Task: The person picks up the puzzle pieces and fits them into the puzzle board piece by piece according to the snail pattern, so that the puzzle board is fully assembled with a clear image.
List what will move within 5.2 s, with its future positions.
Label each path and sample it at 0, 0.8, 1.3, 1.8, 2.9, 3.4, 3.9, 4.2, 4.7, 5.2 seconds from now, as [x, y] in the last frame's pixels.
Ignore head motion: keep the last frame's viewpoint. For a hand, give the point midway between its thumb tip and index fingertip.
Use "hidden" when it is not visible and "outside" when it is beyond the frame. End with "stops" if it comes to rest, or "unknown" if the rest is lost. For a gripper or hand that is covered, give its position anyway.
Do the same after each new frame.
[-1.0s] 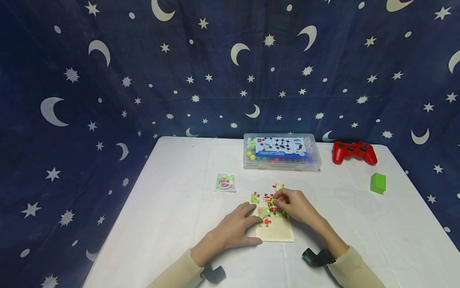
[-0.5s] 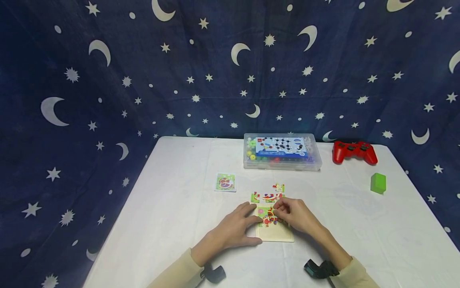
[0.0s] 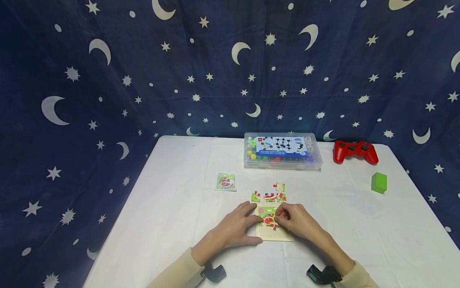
right hand: [279, 219] [274, 223] [273, 222] [274, 224] [279, 202] [284, 188] stops

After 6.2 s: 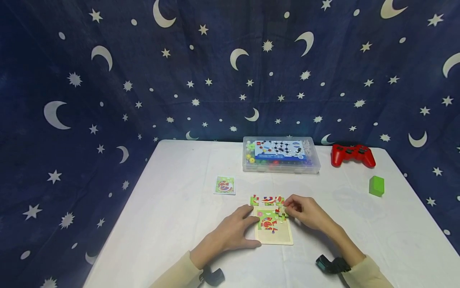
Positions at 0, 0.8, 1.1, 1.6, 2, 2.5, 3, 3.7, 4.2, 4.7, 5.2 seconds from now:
pale green and red puzzle piece: [281, 211] [284, 224] stops
right hand: [287, 210] [287, 223] [285, 225] [281, 226] [280, 225] [271, 211] [262, 201] [255, 201] [255, 201] [257, 201] [259, 197]

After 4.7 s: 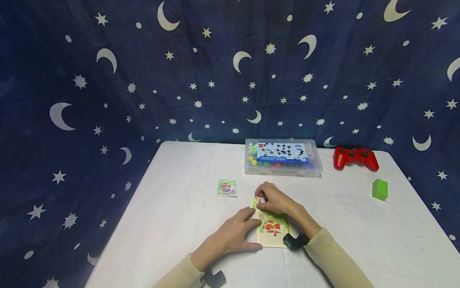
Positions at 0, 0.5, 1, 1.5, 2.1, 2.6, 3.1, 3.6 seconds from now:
mostly green corner puzzle piece: [257, 202] [258, 202] [265, 207] [266, 220] [266, 234] [265, 237] stops
right hand: [259, 203] [261, 199] [267, 204] [269, 217] [268, 231] stops

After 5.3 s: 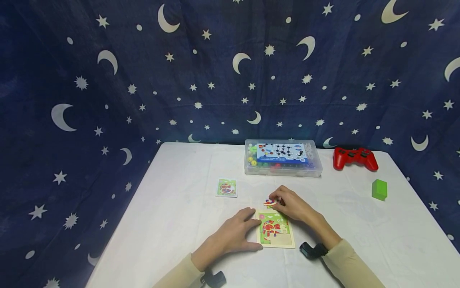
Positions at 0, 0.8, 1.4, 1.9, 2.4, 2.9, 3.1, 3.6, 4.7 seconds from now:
red, white and purple puzzle piece: [270, 203] [270, 203] [271, 207] [273, 216] [272, 227] [274, 234] [274, 236] stops
right hand: [273, 204] [273, 204] [275, 207] [278, 216] [277, 226] [276, 235] [276, 237] [276, 240] [277, 220]

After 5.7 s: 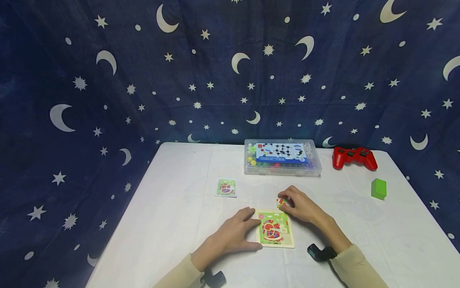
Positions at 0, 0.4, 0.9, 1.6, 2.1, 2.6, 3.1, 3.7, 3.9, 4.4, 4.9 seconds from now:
green and red corner puzzle piece: [281, 203] [281, 203] [282, 202] [283, 203] [284, 213] [285, 227] [285, 237] stops
right hand: [282, 204] [281, 203] [282, 203] [285, 202] [286, 212] [286, 225] [286, 235] stops

